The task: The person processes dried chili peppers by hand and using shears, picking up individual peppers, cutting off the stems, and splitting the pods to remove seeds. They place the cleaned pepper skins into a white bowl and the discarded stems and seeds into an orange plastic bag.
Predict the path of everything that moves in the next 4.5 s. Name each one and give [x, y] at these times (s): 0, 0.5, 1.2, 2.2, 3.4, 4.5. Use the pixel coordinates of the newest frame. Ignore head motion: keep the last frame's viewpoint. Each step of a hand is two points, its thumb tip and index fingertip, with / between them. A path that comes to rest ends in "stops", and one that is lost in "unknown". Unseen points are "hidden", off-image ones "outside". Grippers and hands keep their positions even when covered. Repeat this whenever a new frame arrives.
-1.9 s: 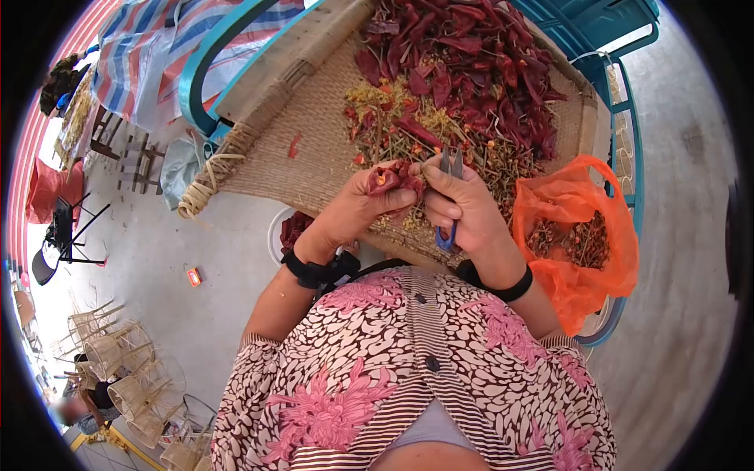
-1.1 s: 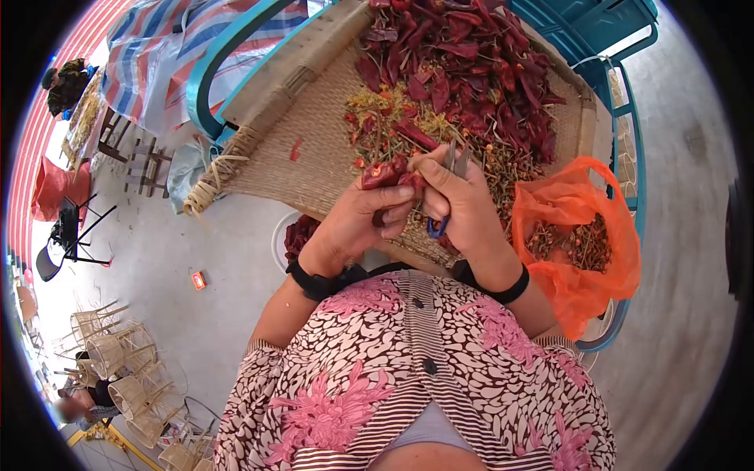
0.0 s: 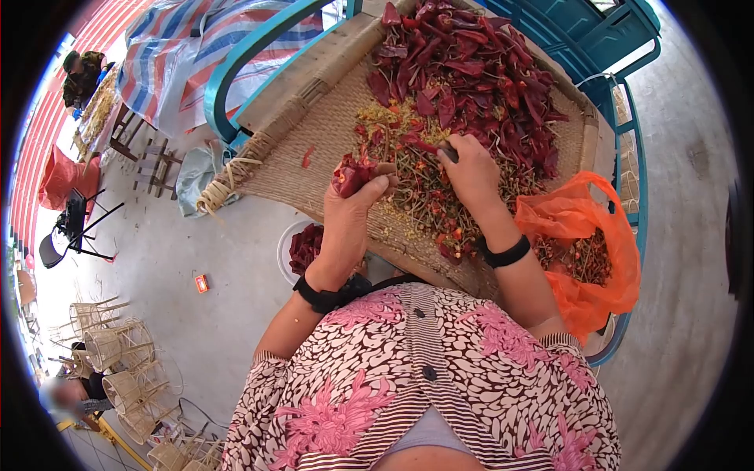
blue-handled shears: [449, 153] [457, 195] [457, 199] [499, 168] [449, 175] [454, 205]
bunch of dried red chili peppers: [352, 175] [382, 168] [393, 187] [386, 196] [392, 184] [395, 193]
slender dried red chili pepper: [419, 145] [413, 186] hidden hidden hidden hidden
left hand: [383, 181]/[384, 168] [412, 170]/[411, 157] [416, 201]/[412, 196] [406, 214]/[404, 195] [414, 194]/[402, 175] [419, 215]/[418, 185]
right hand: [440, 154]/[448, 147] [430, 189]/[436, 179] [427, 182]/[433, 185] [482, 133]/[480, 137] [424, 173]/[422, 162] [449, 165]/[444, 175]

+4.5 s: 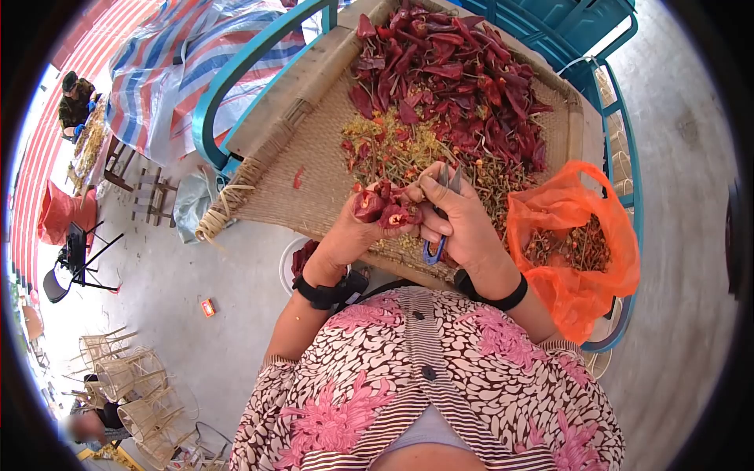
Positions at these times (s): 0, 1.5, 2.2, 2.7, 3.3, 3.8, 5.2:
blue-handled shears: [442, 212] [415, 206] [426, 237] [426, 216] [414, 221] [474, 214] [439, 220]
bunch of dried red chili peppers: [384, 206] [368, 207] [371, 220] [377, 222] [380, 230] [388, 225] [386, 215]
left hand: [409, 225]/[406, 195] [383, 215]/[377, 188] [389, 223]/[384, 203] [387, 221]/[388, 198] [393, 231]/[394, 212] [399, 231]/[402, 210] [408, 222]/[403, 207]
right hand: [433, 174]/[430, 184] [422, 219]/[433, 205] [422, 212]/[406, 232] [422, 226]/[427, 207] [417, 224]/[411, 233] [432, 220]/[437, 201] [424, 224]/[426, 206]

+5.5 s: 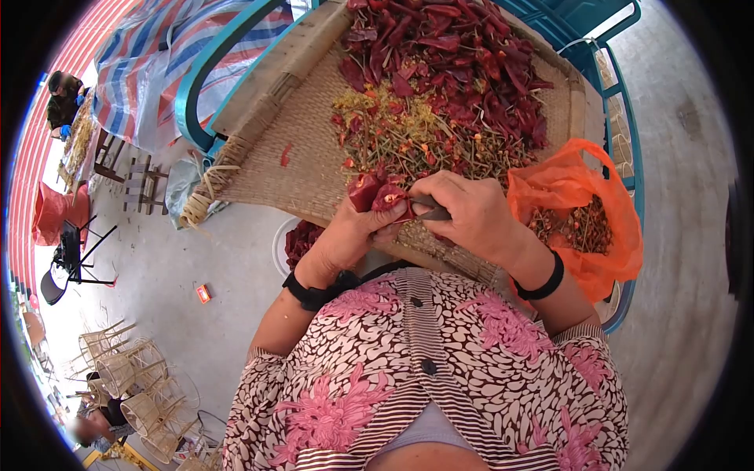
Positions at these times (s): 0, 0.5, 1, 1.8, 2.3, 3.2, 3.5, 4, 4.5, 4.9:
blue-handled shears: [432, 210] [447, 208] [425, 198] [513, 144] [537, 133] hidden hidden hidden hidden hidden
bunch of dried red chili peppers: [378, 194] [383, 212] [383, 198] [337, 212] [291, 251] hidden hidden hidden hidden hidden
pile of dried red chili peppers: [448, 57] [448, 57] [448, 57] [448, 57] [448, 57] [448, 57] [445, 51] [443, 52] [452, 72] [427, 84]
left hand: [401, 204]/[402, 199] [402, 231]/[406, 222] [411, 207]/[409, 193] [370, 241]/[354, 200] [304, 261]/[297, 247] [362, 260]/[370, 244] [372, 134]/[363, 92] [395, 0]/outside [418, 63]/[401, 53] [432, 113]/[418, 92]
right hand: [423, 209]/[421, 191] [425, 226]/[419, 220] [422, 206]/[420, 182] [505, 144]/[507, 138] [527, 132]/[525, 131] [554, 83]/[551, 85] [534, 36]/[535, 34] [489, 63]/[484, 59] outside [437, 33]/[433, 31]

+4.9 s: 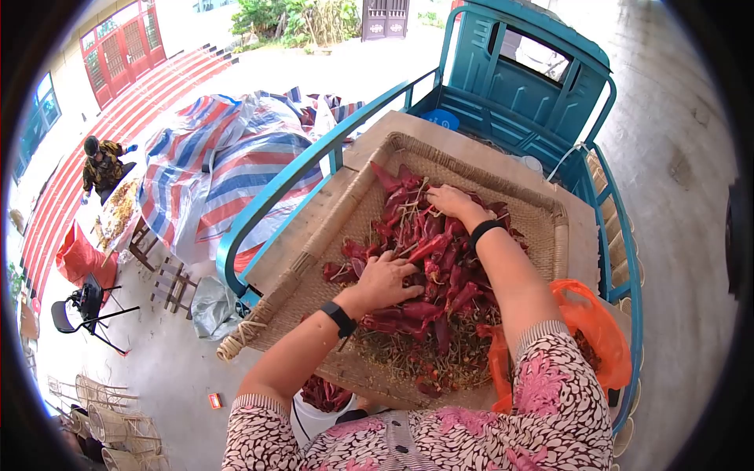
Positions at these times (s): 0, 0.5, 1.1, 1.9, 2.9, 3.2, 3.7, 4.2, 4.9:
blue-handled shears: hidden hidden [424, 336] [420, 351] [413, 368] [432, 360] [427, 344] [434, 351] [411, 366]
small handful of dried red chili peppers: hidden hidden [383, 331] [379, 346] [382, 365] [376, 360] [353, 340] [399, 352] [382, 358]
left hand: [419, 292]/[410, 271] [379, 298]/[389, 280] [374, 342]/[376, 328] [386, 353]/[382, 339] [385, 375]/[392, 367] [379, 365]/[384, 365] [373, 342]/[370, 336] [395, 355]/[404, 319] [385, 358]/[395, 332]
right hand: [432, 202]/[429, 199] [455, 258]/[446, 248] [418, 342]/[425, 332] [399, 351]/[399, 343] [404, 351]/[397, 357] [416, 349]/[414, 354] [421, 350]/[429, 335] [410, 351]/[419, 345] [398, 356]/[395, 350]

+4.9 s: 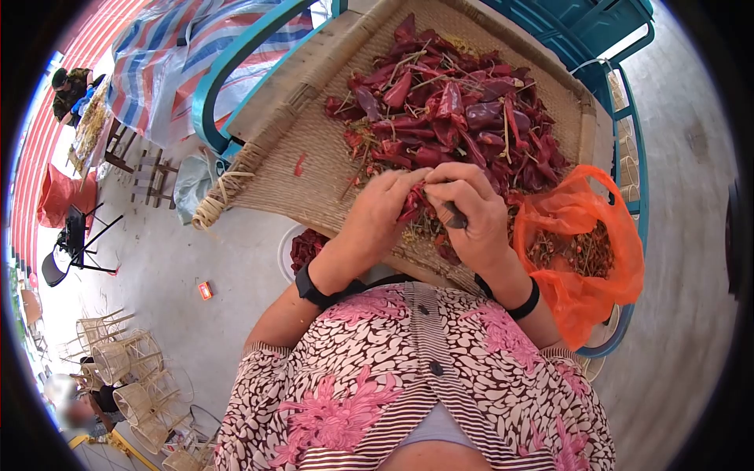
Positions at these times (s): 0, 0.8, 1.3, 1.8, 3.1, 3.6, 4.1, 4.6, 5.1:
blue-handled shears: [454, 214] [454, 209] [466, 173] [431, 152] [435, 164] [449, 208] [457, 177] [443, 179] [435, 170]
small handful of dried red chili peppers: [411, 204] [417, 221] [397, 175] [363, 161] [380, 169] [390, 177] [388, 179] [383, 182] [381, 167]
left hand: [410, 206]/[428, 169] [413, 236]/[436, 195] [414, 180]/[410, 164] [372, 163]/[373, 137] [386, 165]/[388, 149] [402, 180]/[401, 160] [402, 182]/[403, 170] [393, 186]/[393, 167] [396, 170]/[398, 164]
right hand: [434, 200]/[435, 189] [445, 201]/[445, 197] [449, 165]/[455, 157] [435, 171]/[439, 135] [424, 179]/[432, 151] [448, 180]/[429, 193] [427, 173]/[423, 156] [419, 192]/[420, 169] [421, 164]/[431, 147]

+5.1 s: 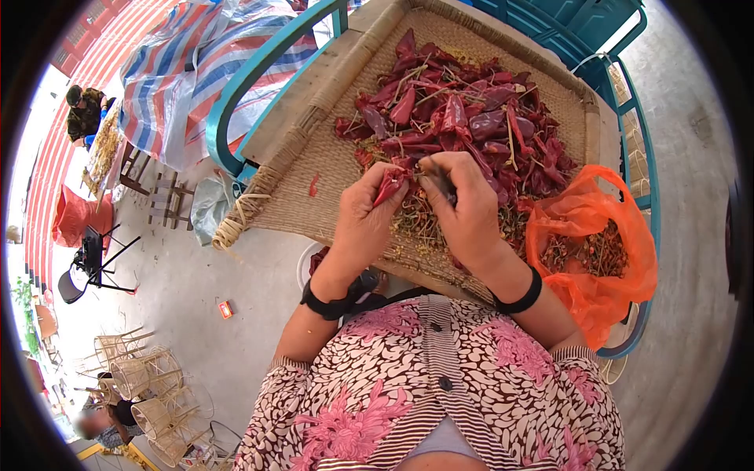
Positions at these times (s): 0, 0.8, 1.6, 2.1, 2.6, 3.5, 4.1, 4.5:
blue-handled shears: [441, 184] [445, 204] [457, 225] [445, 235] [489, 234] [499, 243] [473, 219] [501, 256]
small handful of dried red chili peppers: [390, 184] [386, 211] [399, 231] [404, 239] [382, 240] [403, 186] [432, 205] [440, 203]
left hand: [404, 186]/[406, 179] [399, 210]/[405, 211] [410, 230]/[417, 229] [412, 235]/[416, 220] [400, 246]/[402, 231] [407, 205]/[402, 184] [454, 221]/[446, 212] [462, 207]/[469, 193]
right hand: [427, 179]/[435, 162] [418, 205]/[419, 205] [436, 225]/[436, 229] [422, 232]/[435, 237] [481, 199]/[484, 217] [489, 244]/[501, 233] [470, 229]/[484, 224] [492, 233]/[486, 241]

